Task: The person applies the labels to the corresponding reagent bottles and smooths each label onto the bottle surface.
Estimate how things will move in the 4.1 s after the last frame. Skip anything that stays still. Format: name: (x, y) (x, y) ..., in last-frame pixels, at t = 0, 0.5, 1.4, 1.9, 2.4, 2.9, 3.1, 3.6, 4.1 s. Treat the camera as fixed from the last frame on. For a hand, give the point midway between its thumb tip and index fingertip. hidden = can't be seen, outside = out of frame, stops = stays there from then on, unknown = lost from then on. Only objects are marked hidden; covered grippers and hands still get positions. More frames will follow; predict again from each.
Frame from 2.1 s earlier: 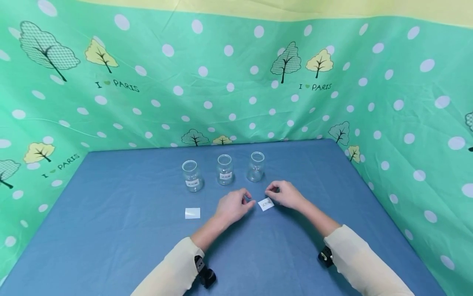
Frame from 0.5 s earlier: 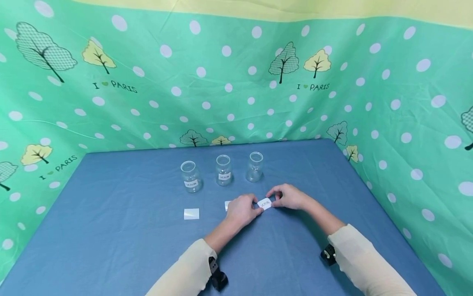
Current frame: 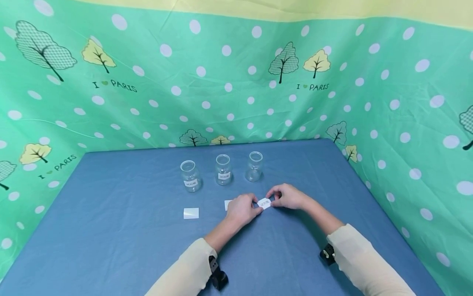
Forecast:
white adhesive label with writing: (264, 203) (264, 203) (263, 202) (263, 201) (264, 200) (263, 199) (263, 199) (262, 191) (259, 188)
left hand: (258, 208) (257, 207) (258, 208) (258, 206) (258, 205) (258, 206) (259, 205) (257, 202) (252, 197)
right hand: (267, 203) (266, 200) (266, 202) (266, 200) (267, 199) (266, 198) (266, 198) (267, 192) (263, 192)

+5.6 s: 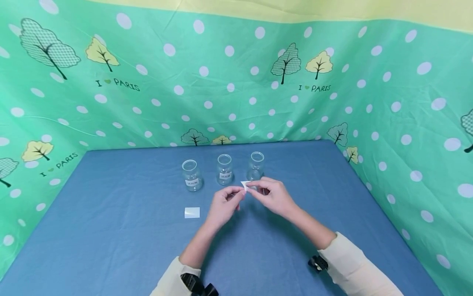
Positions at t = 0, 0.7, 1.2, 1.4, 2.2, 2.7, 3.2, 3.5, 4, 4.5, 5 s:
white adhesive label with writing: (246, 185) (245, 187) (245, 187) (245, 187) (248, 186) (248, 187) (249, 187) (248, 184) (256, 177) (260, 177) (261, 176)
white label backing paper: hidden hidden hidden hidden hidden hidden hidden (247, 186) (251, 185) (255, 191) (258, 195)
right hand: (244, 190) (243, 190) (243, 190) (243, 189) (247, 188) (248, 189) (248, 189) (250, 186) (260, 178) (263, 176) (265, 175)

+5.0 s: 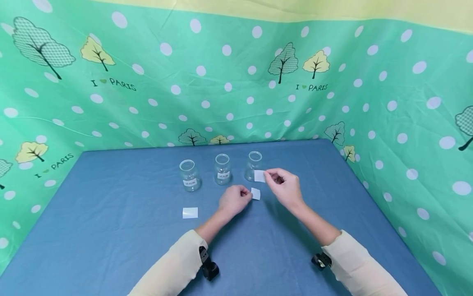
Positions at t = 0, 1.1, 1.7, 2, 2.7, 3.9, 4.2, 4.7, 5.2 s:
white adhesive label with writing: (259, 176) (260, 175) (260, 176) (261, 176) (256, 176) (251, 180) (249, 180) (251, 180) (254, 179)
left hand: (248, 197) (246, 203) (247, 198) (245, 192) (247, 185) (241, 183) (241, 182) (242, 181) (246, 180)
right hand: (263, 175) (263, 174) (264, 175) (264, 175) (259, 176) (248, 190) (255, 183) (255, 181) (258, 179)

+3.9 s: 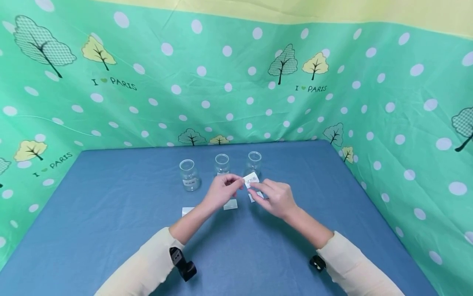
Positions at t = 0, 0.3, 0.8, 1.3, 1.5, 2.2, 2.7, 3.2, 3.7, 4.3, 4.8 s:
left hand: (241, 183) (240, 182) (242, 181) (245, 180) (246, 179) (249, 177) stops
right hand: (248, 190) (255, 182) (255, 181) (258, 179) (259, 179) (262, 177) (262, 178) (262, 175) stops

